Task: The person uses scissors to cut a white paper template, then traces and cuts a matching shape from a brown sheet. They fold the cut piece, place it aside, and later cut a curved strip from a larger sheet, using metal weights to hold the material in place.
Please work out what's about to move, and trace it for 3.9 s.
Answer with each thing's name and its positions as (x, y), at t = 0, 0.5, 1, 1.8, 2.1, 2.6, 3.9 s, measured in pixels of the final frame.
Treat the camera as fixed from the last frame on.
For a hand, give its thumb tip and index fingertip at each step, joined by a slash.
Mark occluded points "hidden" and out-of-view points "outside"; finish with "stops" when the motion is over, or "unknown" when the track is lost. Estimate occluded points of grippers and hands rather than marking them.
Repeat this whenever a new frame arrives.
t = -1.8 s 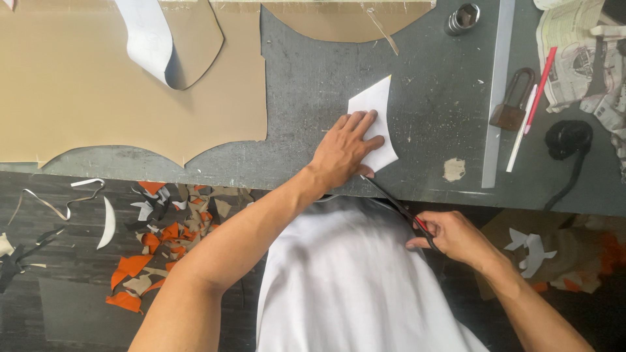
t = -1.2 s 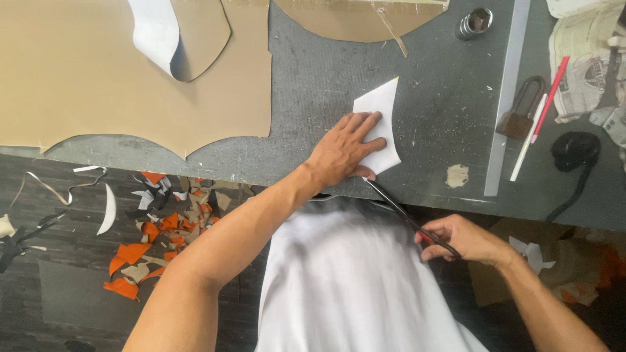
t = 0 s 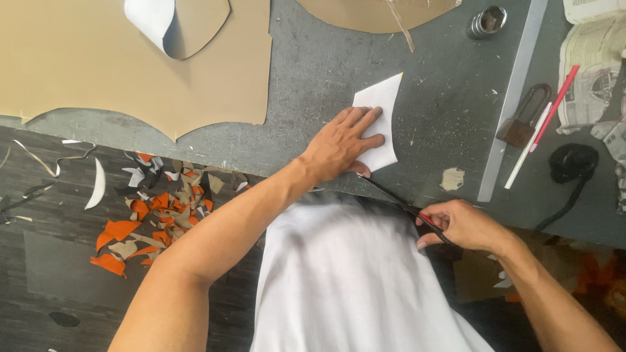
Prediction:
red and black scissors: (408, 207) (408, 206) (411, 205) (446, 157) (431, 144) stops
curved tan leather piece with white backing: (379, 121) (380, 123) (381, 124) (352, 130) (352, 130) (333, 98) (310, 144)
curved tan leather piece with white backing: (168, 25) (168, 25) (168, 25) (168, 25) outside (209, 69) (180, 40)
left hand: (367, 176)/(381, 140) (367, 177)/(381, 140) (367, 178)/(381, 142) (209, 35)/(173, 1) (126, 30)/(111, 3) (202, 26)/(227, 29) (267, 152)/(277, 135)
right hand: (419, 249)/(423, 229) (420, 247)/(426, 226) (424, 246)/(434, 225) (423, 191)/(448, 176) (417, 187)/(452, 154) (304, 135)/(308, 108) (313, 165)/(339, 123)

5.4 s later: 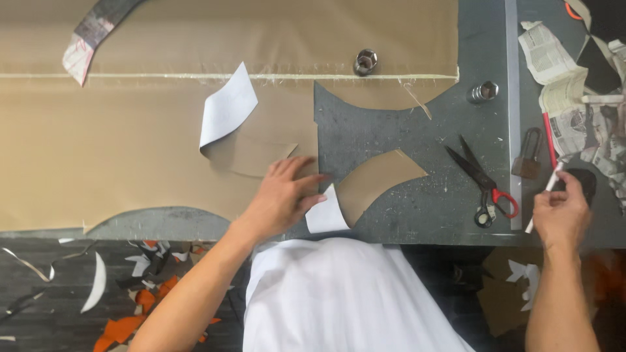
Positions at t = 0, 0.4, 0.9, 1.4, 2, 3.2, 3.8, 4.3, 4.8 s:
white marking pencil: (546, 194) (483, 216) (420, 220) (419, 217) (429, 214) (438, 164) (428, 151) (438, 145) (438, 145)
curved tan leather piece with white backing: (364, 189) (399, 188) (384, 196) (384, 196) (384, 197) (101, 117) (95, 146) stops
curved tan leather piece with white backing: (233, 124) (233, 124) (233, 124) (233, 124) (233, 124) (233, 124) (302, 148) (369, 179) (358, 207)
left hand: (325, 201)/(328, 178) (378, 189)/(403, 174) (343, 210)/(408, 180) (343, 212)/(406, 182) (343, 210)/(407, 182) (130, 136)/(96, 122) (279, 135)/(291, 135) (345, 148)/(369, 169) (359, 193)/(382, 187)
right hand: (546, 198)/(558, 182) (469, 210)/(475, 194) (390, 209)/(389, 199) (391, 207)/(389, 202) (403, 201)/(402, 194) (428, 171)/(437, 170) (420, 168)/(426, 166) (417, 172)/(399, 161) (406, 213)/(397, 203)

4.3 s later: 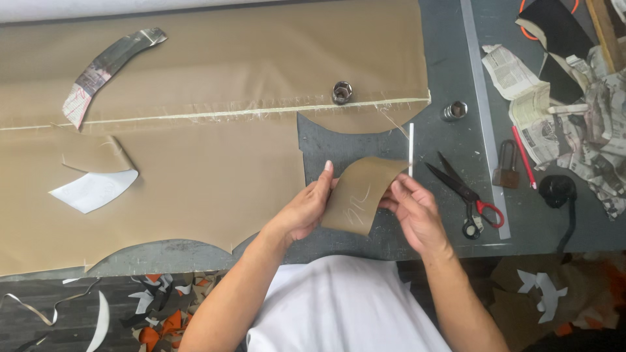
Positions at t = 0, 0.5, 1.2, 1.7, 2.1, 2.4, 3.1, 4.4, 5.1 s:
curved tan leather piece with white backing: (360, 194) (350, 222) (377, 205) (361, 193) (365, 191) (363, 190) (364, 190) (360, 188) (351, 180)
left hand: (330, 166)/(357, 184) (347, 207)/(367, 199) (355, 198)/(353, 188) (358, 207)/(364, 187) (360, 212)/(363, 187) (359, 211)/(360, 186) (357, 212)/(360, 186) (357, 203)/(358, 180) (376, 205)/(377, 191)
right hand: (400, 183)/(383, 174) (391, 222)/(381, 213) (403, 212)/(414, 199) (372, 236)/(377, 206) (363, 238)/(370, 201) (363, 237)/(369, 200) (362, 239)/(368, 201) (358, 239)/(366, 199) (370, 239)/(374, 208)

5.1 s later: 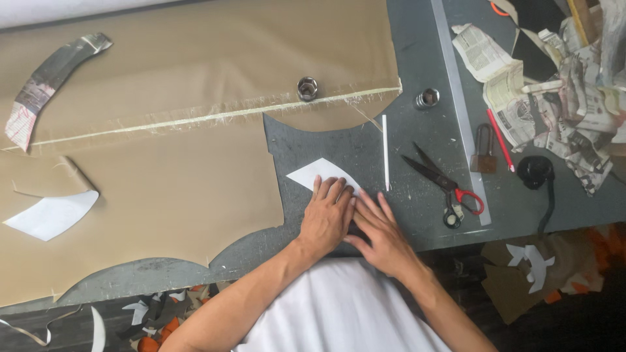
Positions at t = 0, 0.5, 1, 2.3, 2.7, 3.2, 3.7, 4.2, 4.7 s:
red and black scissors: (447, 184) (443, 179) (443, 195) (368, 264) (366, 262) (367, 263) (383, 258) (379, 266) (380, 260)
left hand: (350, 203)/(349, 188) (350, 199)/(348, 191) (362, 203)/(347, 189) (363, 203)/(348, 190) (363, 203)/(349, 189) (362, 206)/(349, 192) (363, 205)/(351, 194) (346, 215)/(349, 195) (343, 225)/(351, 197)
right hand: (348, 239)/(349, 206) (454, 206)/(459, 185) (441, 225)/(453, 192) (348, 296)/(357, 289) (345, 291)/(356, 286) (346, 295)/(357, 289) (369, 293)/(378, 282) (390, 309)/(398, 294) (393, 300)/(402, 284)

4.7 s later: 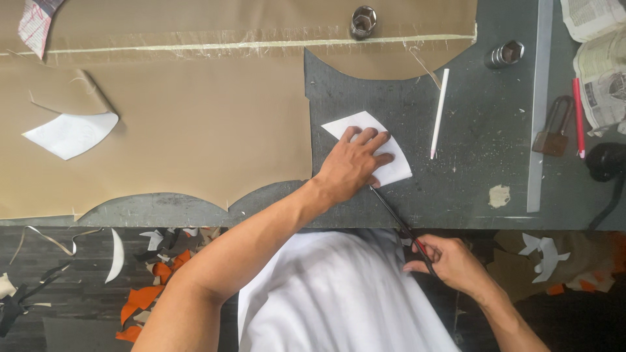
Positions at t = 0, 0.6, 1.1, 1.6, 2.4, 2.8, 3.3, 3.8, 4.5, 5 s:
red and black scissors: (405, 229) (404, 231) (412, 239) (408, 236) (409, 229) (414, 231) (511, 189) (503, 189) stops
curved tan leather piece with white backing: (73, 126) (73, 126) (73, 126) (73, 126) (73, 126) (73, 126) (74, 126) (246, 115) (315, 174) (364, 184)
curved tan leather piece with white backing: (370, 142) (365, 140) (366, 141) (364, 142) (365, 142) (367, 136) (369, 151) (369, 151) (357, 150) (353, 150)
left hand: (374, 186)/(390, 159) (372, 183)/(393, 154) (369, 186)/(396, 155) (369, 187)/(396, 156) (368, 186)/(396, 154) (373, 185)/(392, 157) (120, 106)/(52, 110) (232, 130)/(234, 138) (306, 164)/(297, 146) (378, 200)/(381, 181)
right hand: (406, 270)/(417, 257) (403, 270)/(419, 258) (421, 278)/(421, 267) (416, 274)/(416, 263) (416, 268)/(421, 253) (429, 269)/(435, 246) (489, 225)/(522, 215) (404, 187)/(419, 158) (359, 196)/(370, 172) (386, 188)/(389, 175)

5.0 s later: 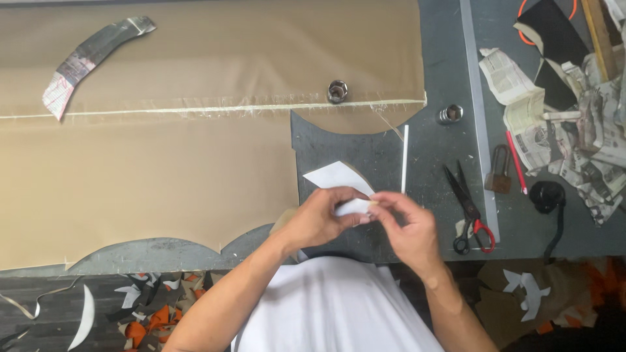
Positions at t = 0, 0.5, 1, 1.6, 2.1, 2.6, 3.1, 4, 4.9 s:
curved tan leather piece with white backing: (352, 208) (349, 208) (352, 208) (352, 213) (352, 214) (351, 212) (355, 219) (368, 205) (324, 204)
left hand: (366, 220)/(367, 204) (367, 216)/(365, 210) (368, 203)/(369, 199) (359, 211)/(365, 200) (363, 214)/(368, 202) (365, 213)/(369, 207) (369, 215)/(375, 211) (386, 210)/(388, 202) (376, 206)/(378, 182)
right hand: (372, 210)/(373, 199) (367, 202)/(368, 196) (377, 199)/(379, 192) (372, 206)/(371, 195) (373, 206)/(373, 196) (379, 204)/(377, 197) (400, 192)/(401, 185) (373, 239)/(376, 218) (377, 203)/(385, 180)

